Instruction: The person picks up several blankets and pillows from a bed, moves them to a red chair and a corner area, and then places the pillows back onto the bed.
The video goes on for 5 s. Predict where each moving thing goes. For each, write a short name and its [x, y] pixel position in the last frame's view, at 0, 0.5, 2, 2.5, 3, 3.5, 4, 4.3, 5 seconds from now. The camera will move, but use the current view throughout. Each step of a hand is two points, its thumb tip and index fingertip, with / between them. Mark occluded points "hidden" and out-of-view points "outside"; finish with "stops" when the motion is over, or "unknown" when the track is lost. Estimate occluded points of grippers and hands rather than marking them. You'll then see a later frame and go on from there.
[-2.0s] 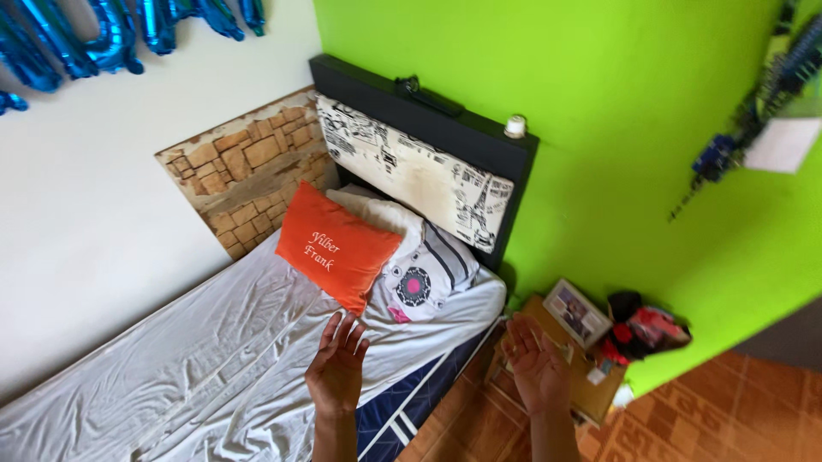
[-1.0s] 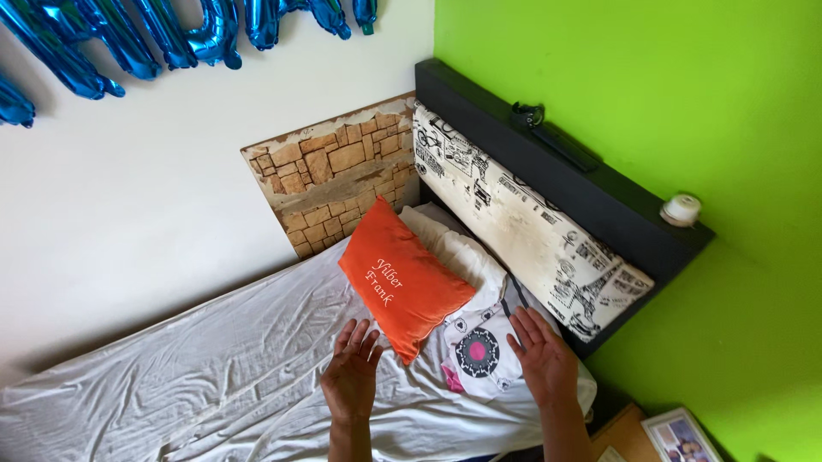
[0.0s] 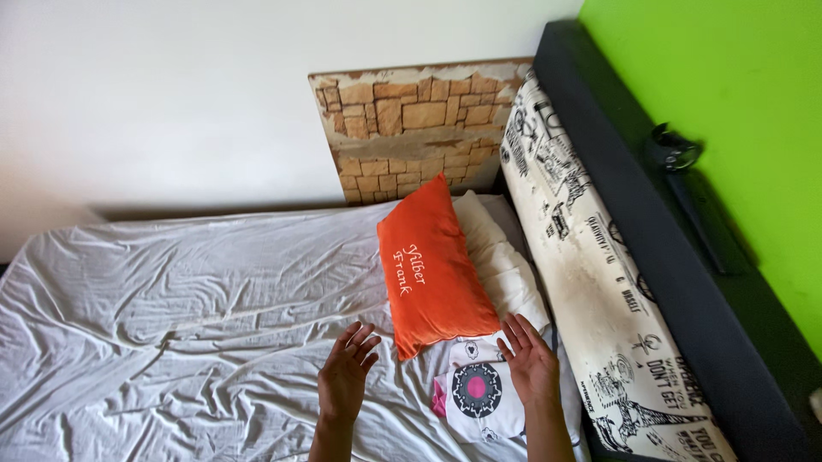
orange pillow embroidered 'Yilber Frank': [433, 269] [433, 269] [391, 335] [351, 318] [310, 336] [216, 431] outside outside outside
left hand: [348, 346]/[359, 323] [378, 350]/[386, 336] [376, 363]/[381, 380] [303, 430]/[300, 411] [160, 459]/[157, 410] outside outside outside unknown
right hand: [535, 331]/[518, 315] [508, 313]/[505, 307] [433, 345]/[430, 335] [391, 344]/[385, 330] [372, 369]/[356, 349] [280, 421]/[257, 385] outside outside outside

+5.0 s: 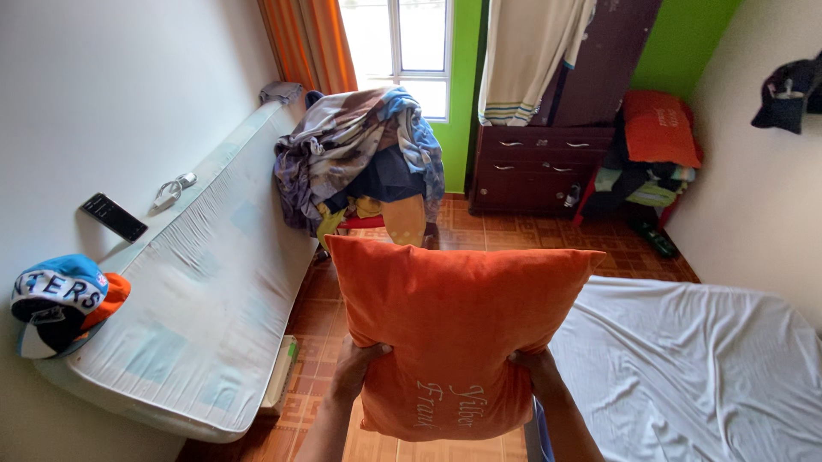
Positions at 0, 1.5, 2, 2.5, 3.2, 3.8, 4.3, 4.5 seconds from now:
orange pillow embroidered 'Yilber Frank': [453, 336] [478, 104] [526, 74] [574, 54] [624, 44] [691, 57] [711, 61] [710, 64]
left hand: [390, 347]/[384, 315] [442, 163]/[441, 148] [490, 126]/[488, 123] [536, 107]/[537, 108] [591, 100]/[594, 107] [645, 100]/[642, 109] [655, 102]/[646, 114] [656, 101]/[652, 111]
right hand: [510, 351]/[507, 333] [532, 165]/[524, 176] [570, 134]/[564, 149] [614, 122]/[605, 138] [659, 115]/[662, 120] [720, 126]/[717, 131] [730, 117]/[723, 122] [726, 118]/[720, 123]

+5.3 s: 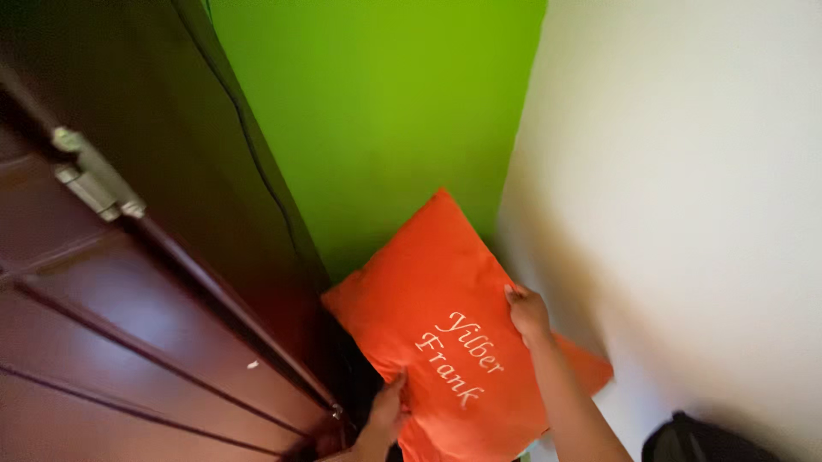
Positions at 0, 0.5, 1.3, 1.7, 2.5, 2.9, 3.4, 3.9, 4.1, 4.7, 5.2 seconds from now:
orange pillow embroidered 'Yilber Frank': [456, 336] [549, 378] [557, 342] [419, 330] [419, 330] [419, 330] hidden hidden hidden hidden hidden
left hand: [404, 369]/[414, 372] [479, 413]/[498, 437] [491, 362]/[508, 387] [438, 352]/[460, 352] outside/[314, 440] outside outside unknown
right hand: [506, 286]/[508, 282] [531, 296]/[530, 291] [530, 333]/[531, 317] [485, 320]/[485, 305] [419, 385]/[406, 365] [362, 459]/[344, 448] outside outside unknown

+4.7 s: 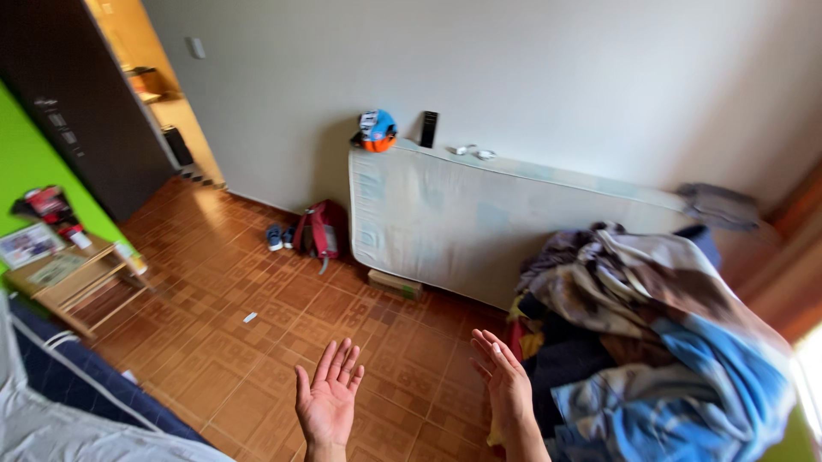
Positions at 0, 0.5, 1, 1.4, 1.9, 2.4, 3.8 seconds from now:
left hand: [295, 365]/[335, 340] [211, 354]/[247, 322] [113, 310]/[149, 282] [44, 302]/[77, 277] outside/[7, 244] outside outside
right hand: [498, 345]/[484, 332] [396, 281]/[382, 278] [286, 226]/[276, 226] [215, 206]/[202, 210] [148, 168]/[136, 175] [123, 165]/[113, 173] outside

